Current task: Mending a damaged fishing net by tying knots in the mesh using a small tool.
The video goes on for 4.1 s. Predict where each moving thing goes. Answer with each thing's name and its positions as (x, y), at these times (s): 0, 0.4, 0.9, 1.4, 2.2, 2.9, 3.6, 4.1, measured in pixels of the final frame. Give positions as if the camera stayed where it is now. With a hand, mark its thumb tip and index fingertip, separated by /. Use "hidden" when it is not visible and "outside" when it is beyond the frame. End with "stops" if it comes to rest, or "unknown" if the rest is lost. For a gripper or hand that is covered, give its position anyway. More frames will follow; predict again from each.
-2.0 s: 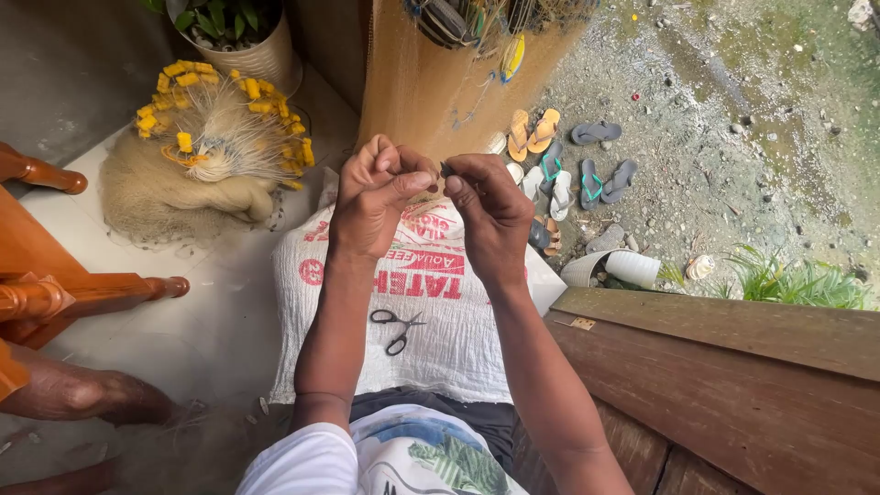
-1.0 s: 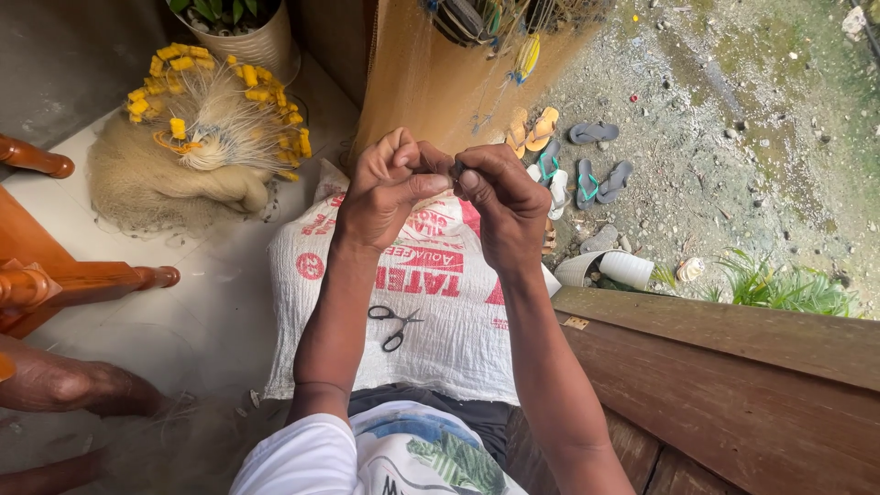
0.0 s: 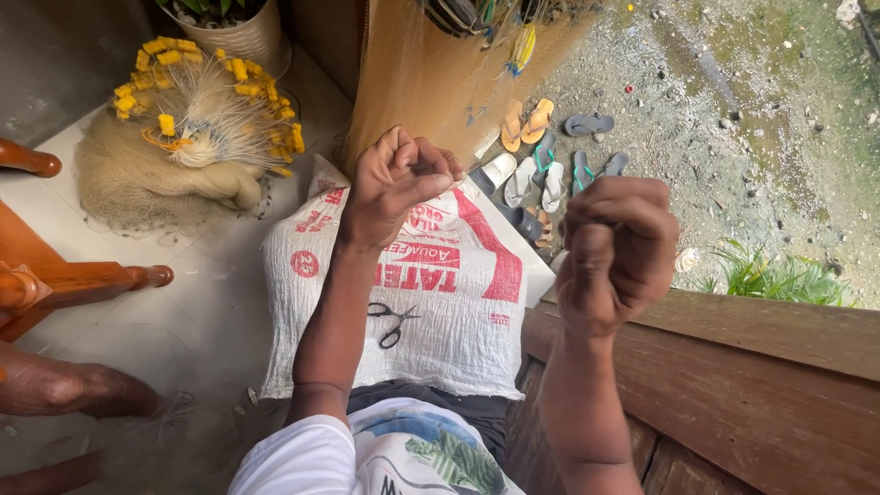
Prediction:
golden-brown mesh fishing net: (435, 83) (441, 84) (450, 86) (446, 89) (444, 92) (447, 117) (489, 120) (511, 129)
small black netting needle: (588, 226) (575, 228) (703, 243) (678, 302) (576, 350) (457, 388) (504, 415) (667, 340)
left hand: (454, 181)/(403, 167) (447, 183)/(396, 166) (438, 184)/(395, 165) (427, 182)/(387, 166) (423, 188)/(381, 171) (443, 217)/(410, 200) (488, 162)/(491, 174) (442, 131)/(454, 158)
right hand: (596, 227)/(600, 212) (560, 210)/(558, 209) (677, 212)/(681, 214) (655, 282)/(657, 277) (557, 343)/(555, 336) (445, 378)/(442, 385) (485, 408)/(478, 408) (651, 337)/(645, 336)

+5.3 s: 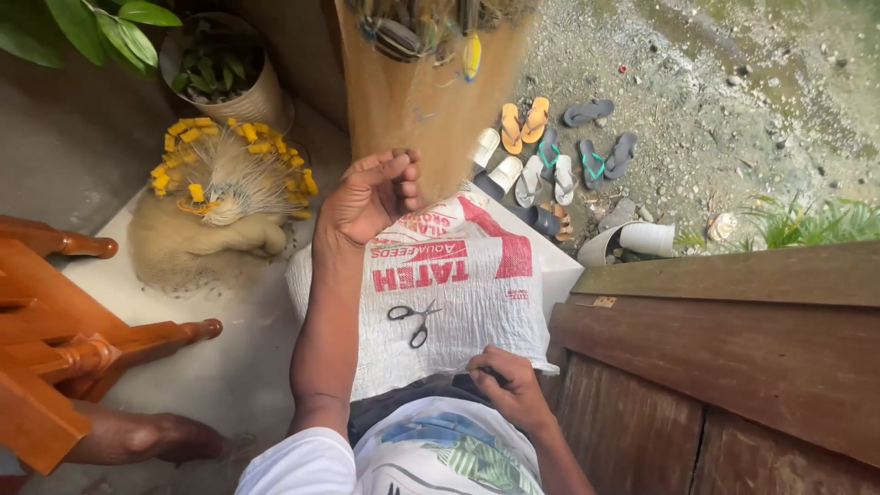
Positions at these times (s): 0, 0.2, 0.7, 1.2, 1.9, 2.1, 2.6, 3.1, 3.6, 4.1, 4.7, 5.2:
golden-brown mesh fishing net: (419, 99) (424, 101) (458, 127) (467, 127) (440, 121) (441, 129) (442, 127) (432, 131) (447, 132) (434, 134) (425, 128) (423, 127)
small black netting needle: (495, 375) (503, 379) (543, 364) (561, 351) (544, 360) (552, 364) (552, 359) (544, 345) (538, 328) (504, 205) (458, 205) (434, 203)
left hand: (406, 162)/(416, 160) (411, 166)/(416, 161) (402, 181)/(400, 182) (403, 168)/(400, 163) (421, 190)/(430, 177) (436, 203)/(442, 185) (406, 185)/(408, 181) (378, 190)/(385, 193) (415, 200)/(422, 202) (413, 216)/(426, 217) (401, 205)/(426, 219) (397, 194)/(417, 214)
right hand: (474, 370)/(471, 376) (483, 374)/(480, 379) (522, 360)/(517, 365) (539, 347)/(534, 351) (522, 352)/(515, 353) (530, 358)/(524, 362) (530, 353)/(524, 355) (519, 339)/(516, 341) (519, 324)/(510, 313) (505, 203)/(476, 205) (458, 194)/(444, 198) (444, 201)/(434, 203)

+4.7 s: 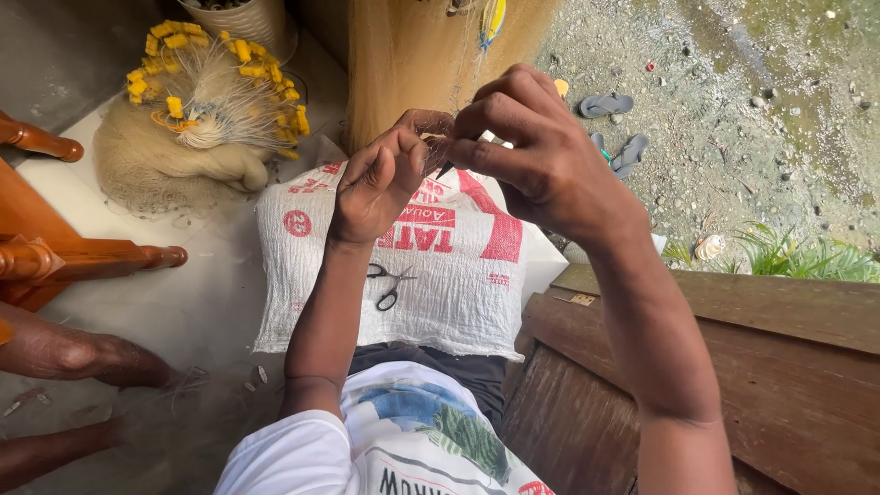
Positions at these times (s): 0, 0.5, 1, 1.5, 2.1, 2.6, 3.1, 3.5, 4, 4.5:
golden-brown mesh fishing net: (432, 63) (429, 61) (436, 61) (436, 57) (428, 59) (424, 66) (429, 57) (421, 50) (415, 45) (410, 56)
small black netting needle: (454, 159) (427, 156) (431, 208) (433, 249) (492, 225) (481, 310) (510, 314) (517, 307) (533, 369) (469, 379)
left hand: (388, 150)/(414, 174) (385, 136)/(406, 167) (387, 128)/(424, 155) (378, 136)/(409, 159) (388, 145)/(404, 160) (424, 171)/(409, 160) (470, 170)/(449, 160) (447, 157)/(431, 152) (432, 152)/(414, 142) (429, 161)/(416, 156)
right hand: (455, 146)/(438, 149) (439, 155)/(427, 156) (379, 272)/(386, 275) (439, 236)/(440, 227) (491, 227)/(498, 213) (473, 323)/(467, 304) (492, 363)/(492, 356) (497, 300)/(502, 281) (515, 359)/(507, 362) (449, 366)/(441, 366)

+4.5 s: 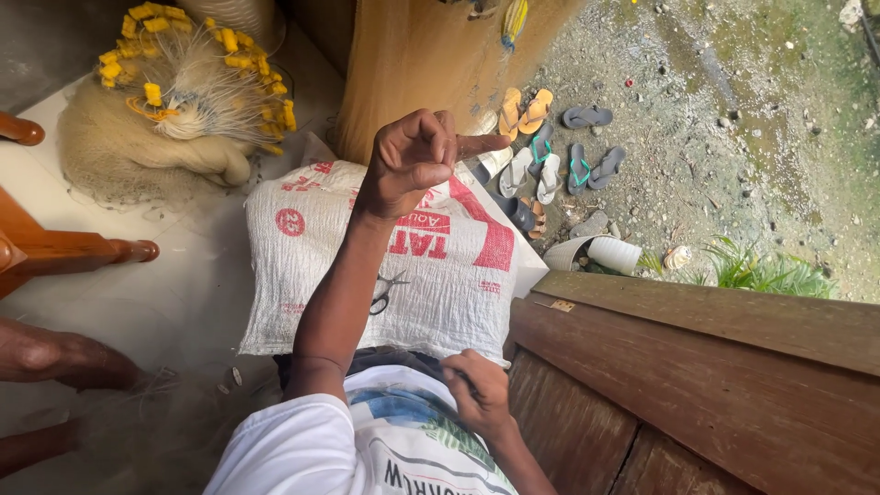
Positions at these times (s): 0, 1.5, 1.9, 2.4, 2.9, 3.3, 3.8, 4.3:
golden-brown mesh fishing net: (437, 63) (413, 55) (425, 74) (415, 74) (448, 68) (457, 70) (446, 67) (442, 62)
small black netting needle: (467, 382) (763, 232) (582, 326) (603, 375) (416, 337) (132, 278) (681, 33) (481, 173)
left hand: (448, 168)/(435, 162) (399, 146)/(404, 148) (414, 142)/(395, 144) (421, 152)/(394, 153) (460, 168)/(421, 176) (452, 165)/(411, 172) (432, 157)/(393, 147) (449, 157)/(402, 138)
right hand: (448, 369)/(439, 369) (749, 225)/(734, 239) (556, 320)/(549, 317) (574, 370)/(567, 371) (327, 440)/(317, 417) (183, 300)/(149, 246) (671, 72)/(664, 32) (487, 172)/(472, 146)

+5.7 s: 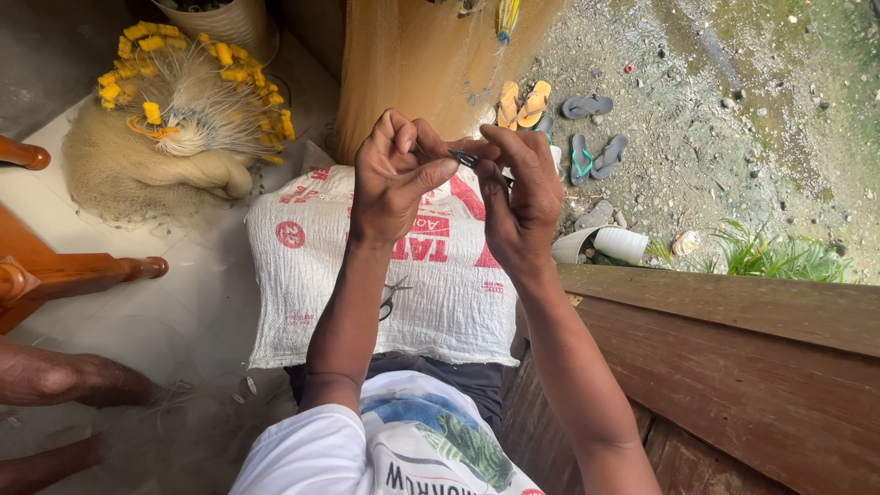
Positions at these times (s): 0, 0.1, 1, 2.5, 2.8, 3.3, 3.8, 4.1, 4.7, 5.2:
golden-brown mesh fishing net: (429, 71) (429, 73) (428, 66) (424, 69) (424, 69) (427, 72) (429, 70) (429, 74) (431, 78) (449, 84)
small black netting needle: (481, 168) (476, 164) (441, 146) (454, 152) (455, 152) (461, 155) (462, 150) (461, 143) (611, 176) (570, 157)
left hand: (451, 164)/(404, 153) (451, 163)/(401, 152) (447, 139)/(398, 134) (434, 156)/(400, 135) (429, 152)/(405, 128) (430, 154)/(408, 131) (442, 152)/(417, 130) (443, 151)/(420, 136) (441, 159)/(409, 143) (441, 109)/(491, 150)
right hand: (490, 157)/(485, 126) (481, 157)/(473, 120) (427, 140)/(429, 130) (447, 151)/(443, 141) (450, 148)/(453, 142) (459, 149)/(461, 143) (465, 138)/(470, 126) (452, 134)/(456, 111) (625, 176)/(620, 171) (577, 160)/(571, 152)

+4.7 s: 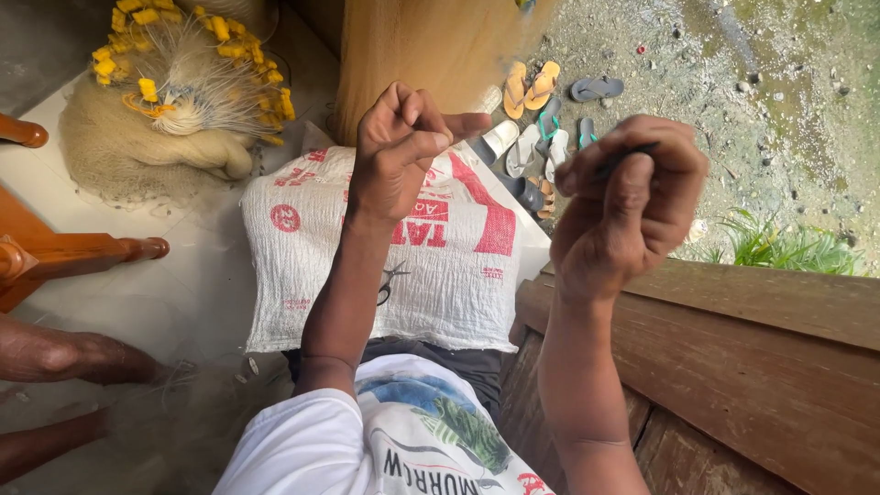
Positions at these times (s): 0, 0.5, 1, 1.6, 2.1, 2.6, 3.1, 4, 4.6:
golden-brown mesh fishing net: (432, 52) (452, 59) (459, 62) (456, 60) (447, 62) (440, 54) (434, 49) stops
small black netting needle: (622, 159) (578, 138) (563, 135) (509, 149) (505, 162) (534, 90) (582, 104) (550, 199) (473, 138)
left hand: (442, 139)/(408, 122) (442, 86)/(494, 131) (392, 88)/(408, 108) (378, 75)/(417, 96) (407, 94)/(417, 100) (374, 95)/(383, 111) (368, 89)/(377, 107) (392, 117)/(354, 119) (399, 121)/(362, 112)
right hand: (638, 160)/(632, 154) (586, 141)/(579, 133) (597, 138)/(591, 122) (537, 159)/(534, 148) (530, 156)/(533, 148) (562, 86)/(561, 72) (601, 103)/(607, 87) (549, 183)/(542, 180) (416, 136)/(428, 112)

